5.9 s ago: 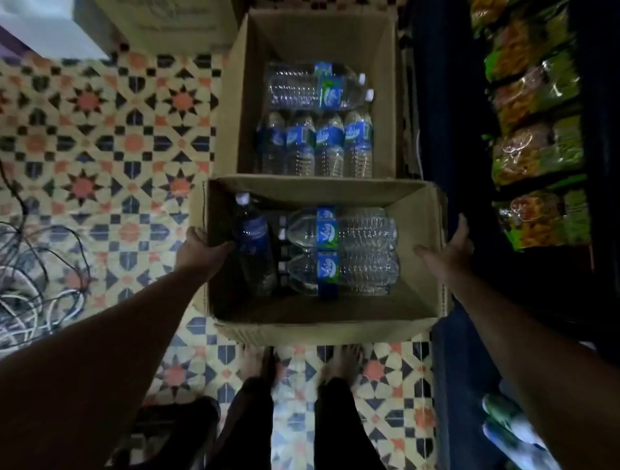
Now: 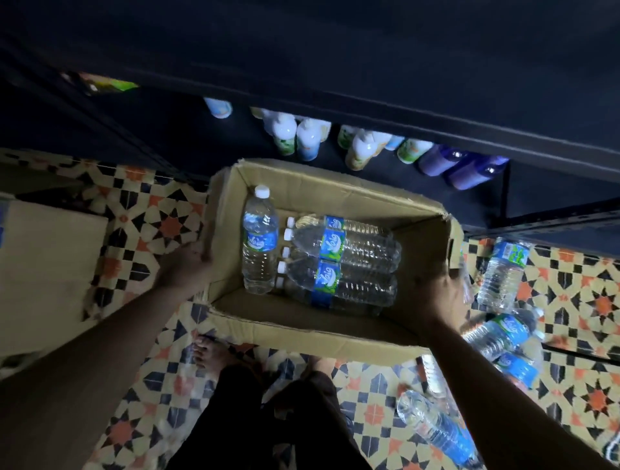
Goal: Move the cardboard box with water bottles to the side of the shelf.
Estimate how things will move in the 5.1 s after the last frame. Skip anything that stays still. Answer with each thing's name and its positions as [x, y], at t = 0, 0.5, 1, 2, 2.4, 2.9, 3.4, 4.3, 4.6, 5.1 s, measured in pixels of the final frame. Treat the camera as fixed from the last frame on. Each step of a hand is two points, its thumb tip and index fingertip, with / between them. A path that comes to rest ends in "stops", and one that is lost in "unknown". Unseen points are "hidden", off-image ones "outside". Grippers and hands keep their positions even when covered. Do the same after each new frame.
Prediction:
cardboard box with six bottles: [44, 276] [44, 276] [44, 276] [14, 248] [13, 246] [12, 264] [24, 308] [58, 397] [61, 404] [60, 401]

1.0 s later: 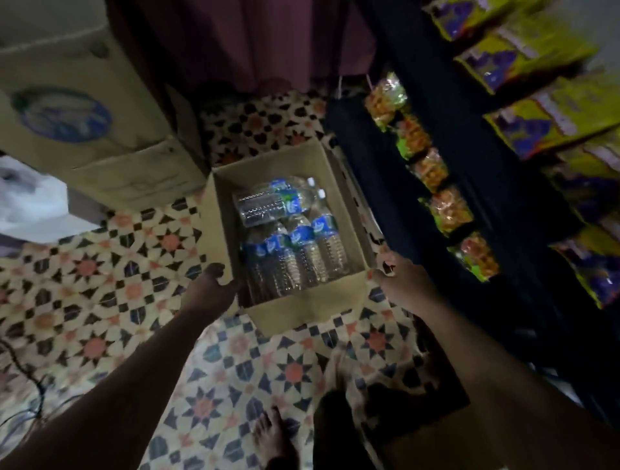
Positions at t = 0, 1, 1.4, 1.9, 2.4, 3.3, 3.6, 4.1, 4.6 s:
cardboard box with six bottles: [288, 233] [293, 233] [295, 233] [290, 249] [277, 293] [240, 380] [233, 383] [235, 381] [231, 386]
left hand: [240, 276]/[222, 265] [249, 243]/[226, 238] [236, 244]/[228, 249] [223, 267]/[218, 266] [199, 313]/[193, 314] [151, 418]/[141, 421] [152, 426]/[144, 428] [164, 424]/[160, 429] [163, 422]/[160, 427]
right hand: [371, 269]/[376, 257] [342, 223]/[347, 217] [341, 220]/[351, 221] [343, 232]/[348, 233] [336, 268]/[347, 268] [306, 355]/[319, 349] [303, 369]/[314, 366] [303, 371]/[314, 371] [301, 374]/[314, 372]

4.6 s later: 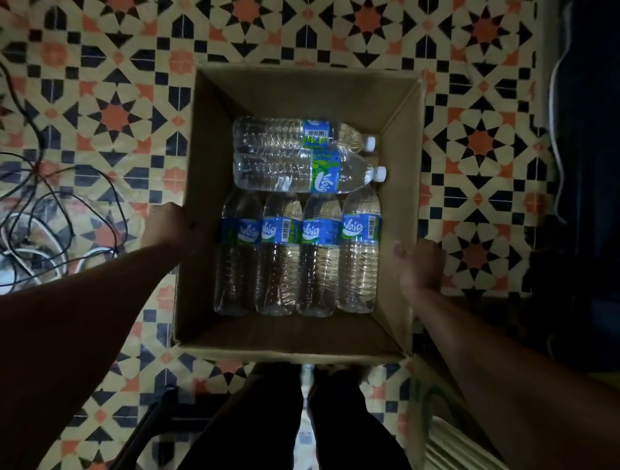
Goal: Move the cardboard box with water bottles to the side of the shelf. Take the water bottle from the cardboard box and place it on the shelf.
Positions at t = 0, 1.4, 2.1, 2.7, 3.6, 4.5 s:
cardboard box with six bottles: [300, 215] [452, 293] hidden hidden hidden hidden
clear water bottle with blue label: hidden [529, 434] [529, 434] [522, 435] [516, 430] outside
left hand: [194, 224]/[188, 228] outside outside [533, 450]/[549, 396] outside/[511, 398] outside
right hand: [401, 241]/[414, 248] outside outside outside outside outside

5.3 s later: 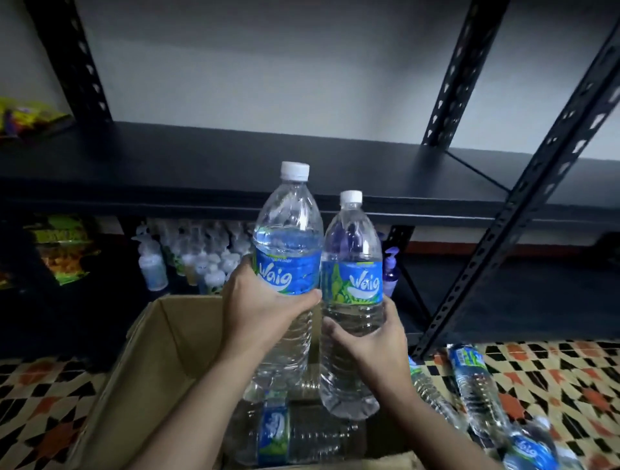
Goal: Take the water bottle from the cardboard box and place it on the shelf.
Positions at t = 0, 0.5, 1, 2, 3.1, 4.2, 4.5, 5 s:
clear water bottle with blue label: [284, 283] [362, 145] [385, 82] [376, 70] [376, 66] [363, 79] stops
clear water bottle with blue label: [351, 305] [439, 144] [448, 89] [426, 92] [420, 82] stops
left hand: [321, 294]/[281, 271] [406, 157]/[348, 136] [423, 78]/[369, 73] [404, 74]/[365, 64] [399, 75]/[362, 61] [373, 147]/[345, 130] [368, 143]/[338, 127] [367, 147]/[341, 129]
right hand: [326, 328]/[359, 296] [398, 167]/[452, 127] [414, 102]/[457, 74] [395, 114]/[441, 91] [406, 168]/[414, 160] stops

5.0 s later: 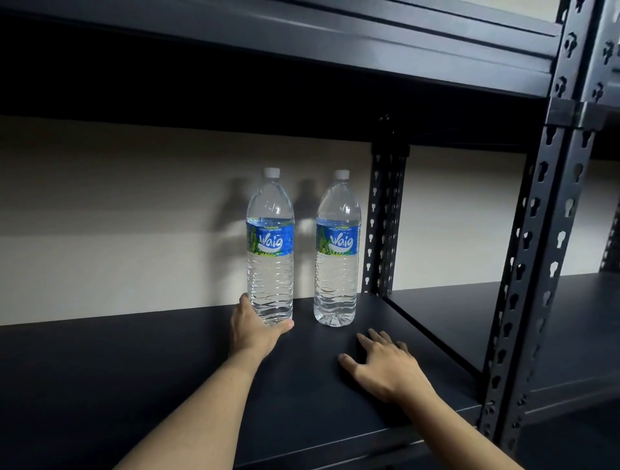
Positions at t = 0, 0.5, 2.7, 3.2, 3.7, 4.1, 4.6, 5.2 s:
right hand: [341, 353]/[356, 333] [341, 351]/[363, 329] outside outside outside outside outside outside

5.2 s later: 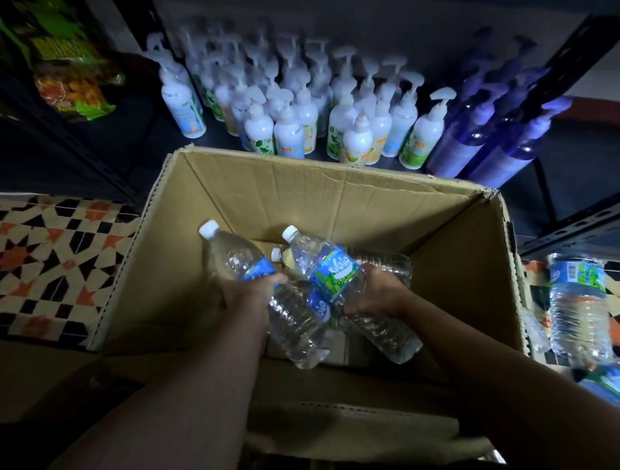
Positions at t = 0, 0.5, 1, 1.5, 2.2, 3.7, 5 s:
clear water bottle with blue label: [349, 291] [372, 251] outside hidden outside outside outside
clear water bottle with blue label: [280, 287] [252, 226] hidden hidden hidden outside outside
right hand: [337, 311]/[353, 278] [350, 287]/[383, 247] outside unknown

